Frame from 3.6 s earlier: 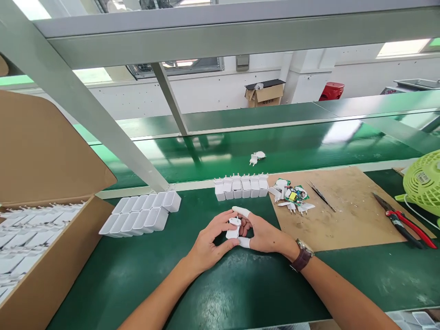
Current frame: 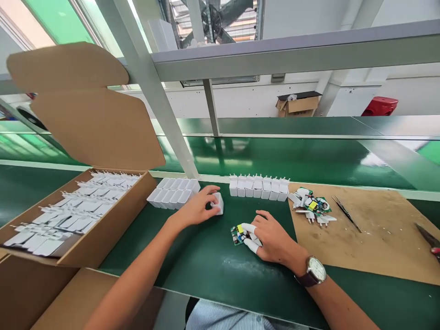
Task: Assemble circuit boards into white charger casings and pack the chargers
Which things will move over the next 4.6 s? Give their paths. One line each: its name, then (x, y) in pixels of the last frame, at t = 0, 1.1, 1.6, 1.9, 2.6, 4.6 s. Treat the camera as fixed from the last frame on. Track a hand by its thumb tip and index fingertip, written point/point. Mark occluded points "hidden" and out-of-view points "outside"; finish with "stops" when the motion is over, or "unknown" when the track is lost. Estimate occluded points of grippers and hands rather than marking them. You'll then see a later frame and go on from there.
circuit board with white plug: (240, 235) (249, 205) (247, 205) (247, 205) (249, 205) (237, 205)
white charger casing: (217, 204) (236, 209) (236, 210) (238, 210) (239, 210) (243, 212)
left hand: (218, 208)/(216, 210) (240, 219)/(237, 194) (240, 218)/(238, 195) (240, 219)/(239, 196) (242, 219)/(241, 196) (239, 216)/(235, 193)
right hand: (250, 239)/(243, 235) (261, 220)/(257, 199) (258, 222)/(254, 201) (257, 222)/(253, 200) (259, 223)/(253, 200) (263, 209)/(257, 201)

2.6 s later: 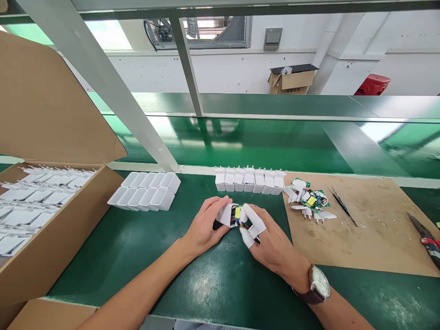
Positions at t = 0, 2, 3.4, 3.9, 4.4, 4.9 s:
circuit board with white plug: (238, 215) (227, 214) (233, 214) (233, 216) (233, 216) hidden
white charger casing: (225, 214) (231, 217) (235, 216) (235, 219) (236, 218) (235, 226)
left hand: (230, 221)/(228, 197) (226, 220)/(221, 192) (228, 219)/(217, 191) (229, 220)/(217, 191) (229, 220)/(218, 191) (237, 234)/(234, 209)
right hand: (250, 228)/(243, 204) (256, 217)/(249, 207) (243, 226)/(236, 216) (243, 226)/(237, 215) (241, 228)/(236, 212) (245, 218)/(235, 213)

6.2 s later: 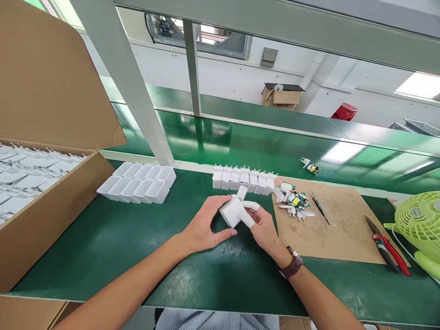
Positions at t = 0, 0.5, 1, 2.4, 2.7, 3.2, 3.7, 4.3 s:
white charger casing: (232, 212) (232, 218) (229, 221) (199, 182) (205, 177) stops
circuit board with white plug: (311, 166) (311, 166) (311, 166) (311, 166) (311, 166) (311, 166) (295, 154) (290, 245)
left hand: (233, 229)/(231, 197) (226, 214)/(229, 207) (234, 233)/(236, 225) (204, 186)/(199, 180) (202, 180)/(203, 177) (262, 160)/(260, 159) (259, 157)/(266, 150) (253, 209)/(237, 204)
right hand: (240, 213)/(238, 207) (232, 233)/(238, 198) (229, 236)/(234, 200) (231, 233)/(224, 215) (228, 237)/(217, 227) (219, 244)/(219, 233) (214, 237)/(218, 227) (250, 203)/(237, 200)

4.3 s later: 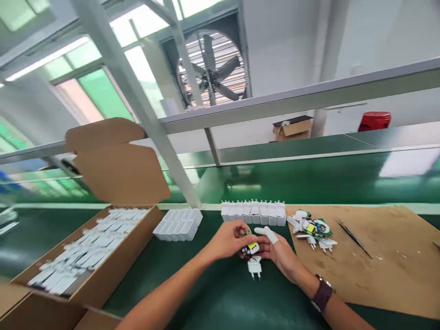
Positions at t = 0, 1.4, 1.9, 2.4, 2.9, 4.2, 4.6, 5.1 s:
circuit board with white plug: (252, 250) (244, 237) (241, 227) (236, 228) stops
white charger casing: (188, 230) (238, 247) (232, 242) (234, 238) (236, 240) stops
left hand: (257, 236)/(248, 234) (232, 253)/(238, 254) (243, 261)/(237, 248) (240, 250)/(239, 226) (240, 251)/(243, 228) (242, 252)/(244, 227) stops
right hand: (259, 233)/(251, 232) (266, 249)/(263, 226) (266, 247)/(261, 225) (261, 254)/(253, 229) stops

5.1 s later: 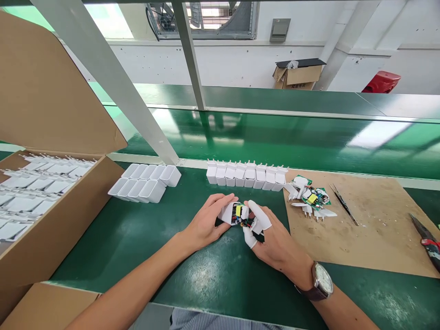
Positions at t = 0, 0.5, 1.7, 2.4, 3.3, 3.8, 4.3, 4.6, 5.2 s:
circuit board with white plug: (240, 214) (240, 213) (227, 214) (231, 213) (232, 212) (233, 212) (233, 213) (233, 214) hidden
white charger casing: (228, 213) (228, 213) (227, 219) (233, 216) (236, 214) (237, 213) (237, 214) (236, 215) (237, 218)
left hand: (230, 219)/(235, 196) (230, 220)/(236, 195) (231, 225)/(214, 187) (231, 223)/(220, 188) (222, 208)/(219, 188) (222, 207)/(220, 187) (223, 208)/(221, 189) (223, 209)/(221, 189) (238, 230)/(235, 202)
right hand: (253, 226)/(247, 200) (252, 227)/(248, 200) (240, 227)/(230, 215) (245, 224)/(232, 216) (243, 223)/(234, 211) (244, 222)/(238, 209) (243, 222)/(239, 211) (242, 224)/(235, 209) (246, 211)/(236, 208)

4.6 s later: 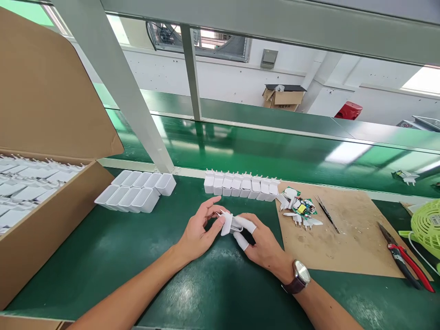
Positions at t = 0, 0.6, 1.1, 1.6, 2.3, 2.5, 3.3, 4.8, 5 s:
white charger casing: (234, 225) (236, 228) (238, 229) (227, 220) (231, 229) (231, 229) (232, 224) (184, 190) (195, 184)
left hand: (222, 218)/(220, 199) (236, 240)/(235, 212) (239, 243)/(238, 216) (229, 232)/(227, 201) (226, 237)/(236, 242) (227, 241)/(238, 237) (231, 233)/(240, 226) (192, 198)/(186, 191) (199, 188)/(195, 177)
right hand: (239, 234)/(234, 219) (246, 220)/(235, 218) (242, 223)/(231, 222) (236, 233)/(239, 218) (230, 243)/(237, 208) (230, 242)/(237, 208) (230, 241)/(235, 206) (233, 245)/(233, 213) (234, 245)/(231, 215)

